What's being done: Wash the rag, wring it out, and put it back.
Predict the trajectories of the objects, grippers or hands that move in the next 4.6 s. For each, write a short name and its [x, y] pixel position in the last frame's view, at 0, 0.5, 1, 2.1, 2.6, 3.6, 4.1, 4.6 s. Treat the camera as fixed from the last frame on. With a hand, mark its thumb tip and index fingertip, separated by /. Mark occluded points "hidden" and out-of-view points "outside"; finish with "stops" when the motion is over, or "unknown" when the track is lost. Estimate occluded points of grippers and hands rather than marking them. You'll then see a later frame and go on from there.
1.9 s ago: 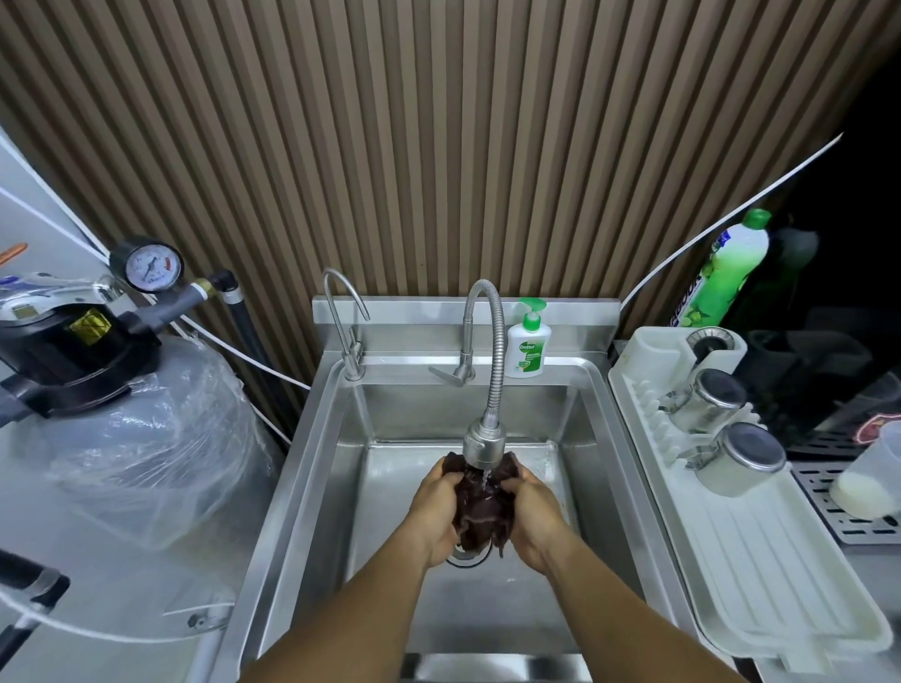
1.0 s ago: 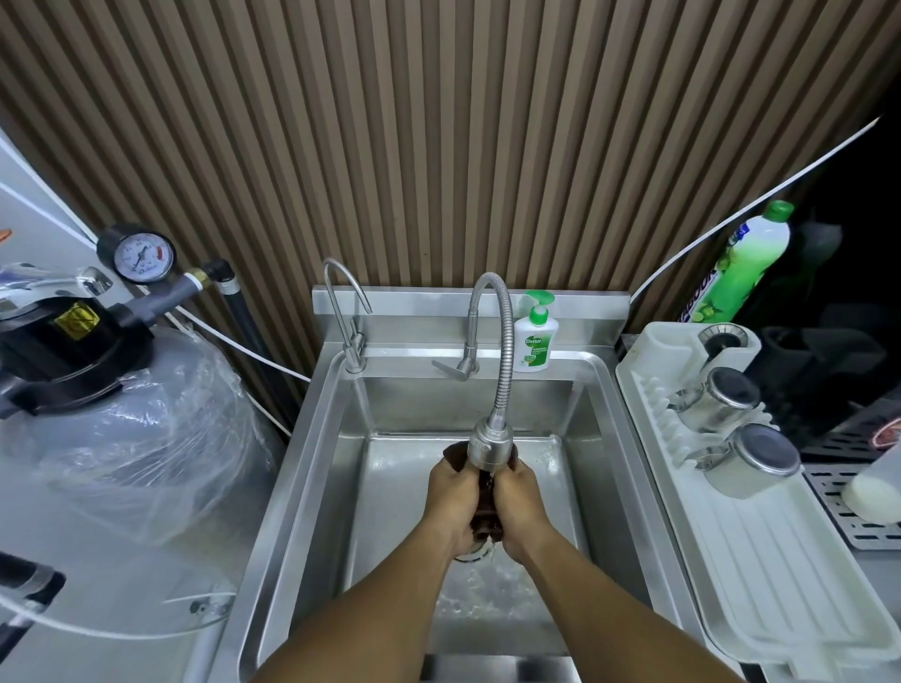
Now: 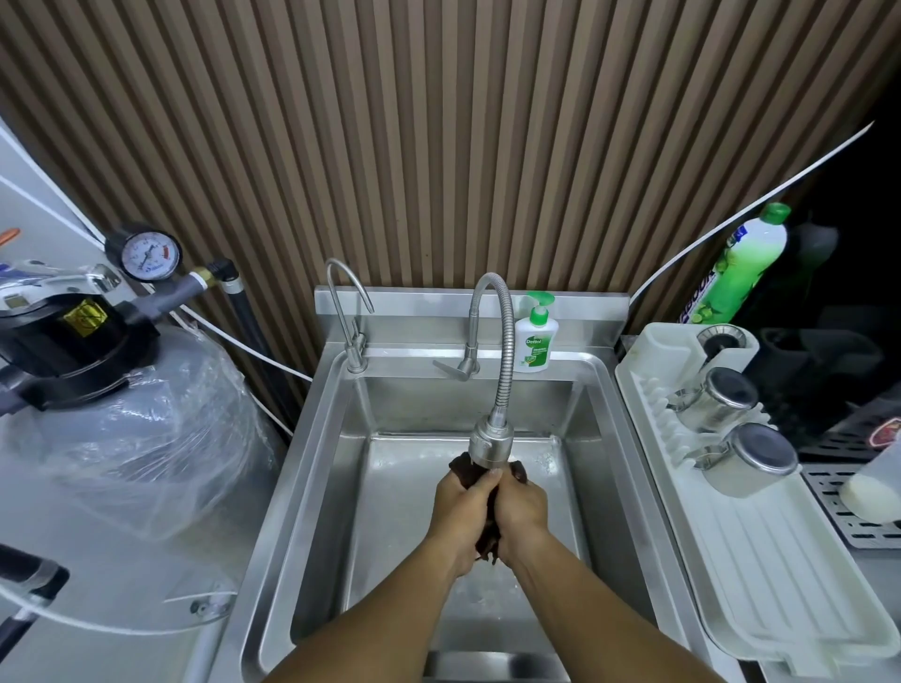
dark brown rag: [489, 510] [488, 510] [478, 529] [487, 504] [486, 528] [496, 540] [487, 531] [477, 546]
left hand: [502, 471]/[504, 470] [496, 459]/[500, 474] [475, 476]/[491, 488] [460, 449]/[488, 460] [490, 472]/[497, 483] [462, 369]/[465, 366] [455, 406]/[454, 411] [486, 530]/[481, 534]
right hand: [489, 466]/[477, 488] [485, 457]/[475, 478] [484, 493]/[467, 501] [521, 450]/[475, 470] [476, 474]/[472, 485] [524, 490]/[490, 514] [514, 489]/[474, 507] [519, 501]/[467, 516]

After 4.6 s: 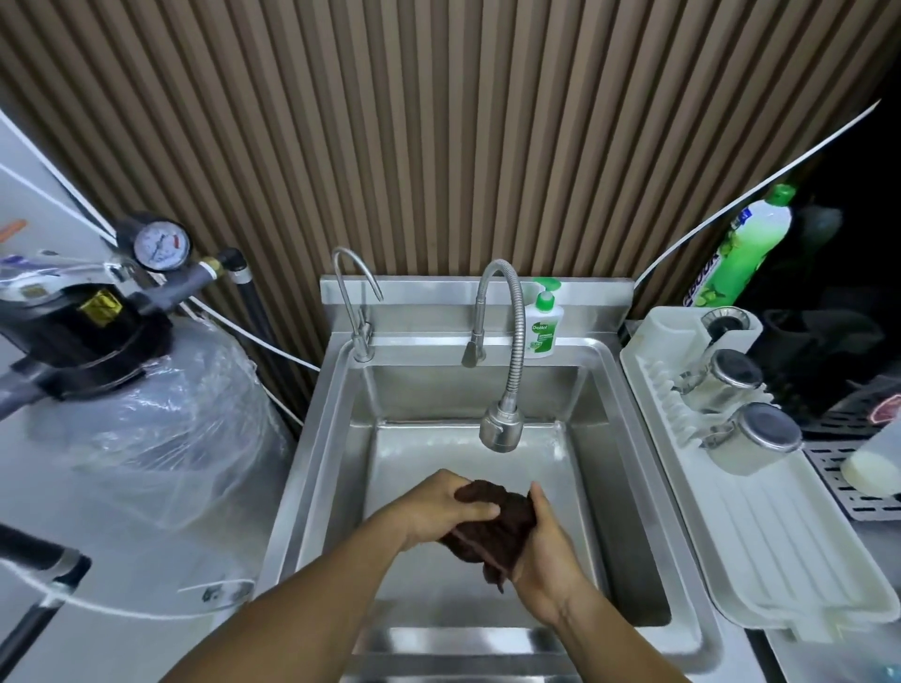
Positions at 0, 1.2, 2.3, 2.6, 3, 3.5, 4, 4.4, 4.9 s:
dark brown rag: [491, 527] [491, 502] [474, 530] [475, 538] [488, 547] [466, 526] [468, 530] [471, 516] [485, 549]
left hand: [500, 511]/[494, 515] [472, 522]/[476, 521] [455, 537]/[460, 521] [460, 552]/[455, 551] [461, 523]/[468, 518] [453, 518]/[449, 507] [453, 550]/[460, 541] [465, 538]/[455, 537] [438, 530]/[448, 517]
right hand: [531, 482]/[480, 498] [489, 517]/[482, 502] [471, 542]/[474, 522] [489, 583]/[493, 564] [487, 482]/[457, 548] [455, 559]/[473, 547] [495, 579]/[494, 552] [483, 518]/[483, 503] [445, 520]/[430, 574]

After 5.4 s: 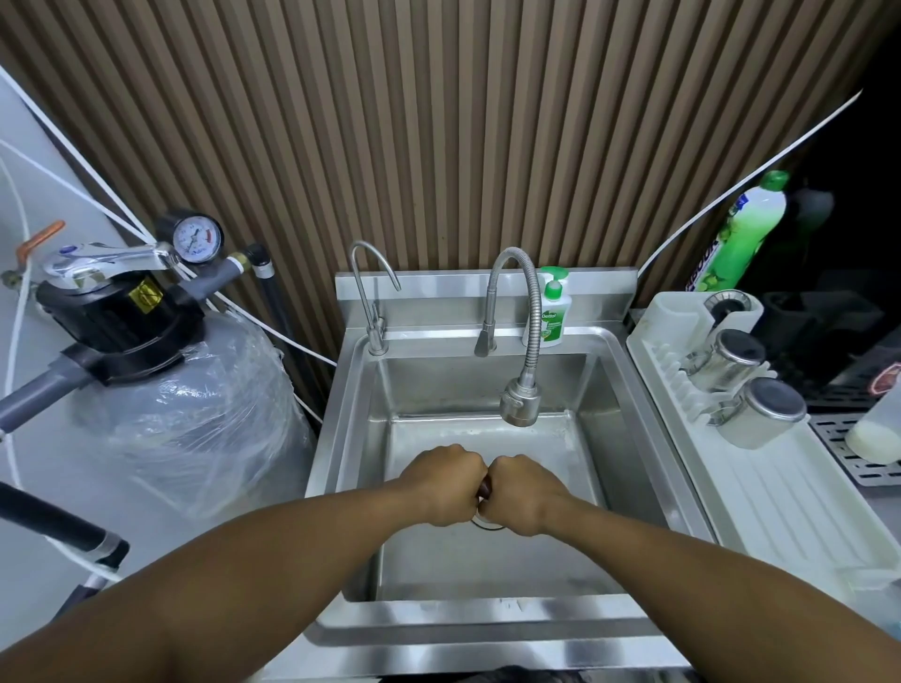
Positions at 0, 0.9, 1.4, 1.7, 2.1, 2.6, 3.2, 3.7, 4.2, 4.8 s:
dark brown rag: [483, 490] [484, 496] [479, 488] [475, 470] [458, 471] [489, 491] [506, 458] [523, 468] [654, 454] [819, 503]
left hand: [454, 493]/[458, 499] [466, 533]/[466, 511] [480, 510]/[468, 511] [477, 491]/[478, 483] [469, 455]/[480, 448] [488, 445]/[496, 458] [457, 430]/[473, 436] [471, 447]/[482, 431] [601, 431]/[613, 428] [763, 445]/[772, 448]
right hand: [490, 502]/[502, 504] [510, 515]/[510, 503] [477, 519]/[476, 468] [468, 478]/[469, 466] [462, 481]/[460, 471] [498, 455]/[508, 455] [550, 452]/[550, 443] [584, 445]/[587, 438] [724, 439]/[713, 423] [893, 508]/[870, 455]

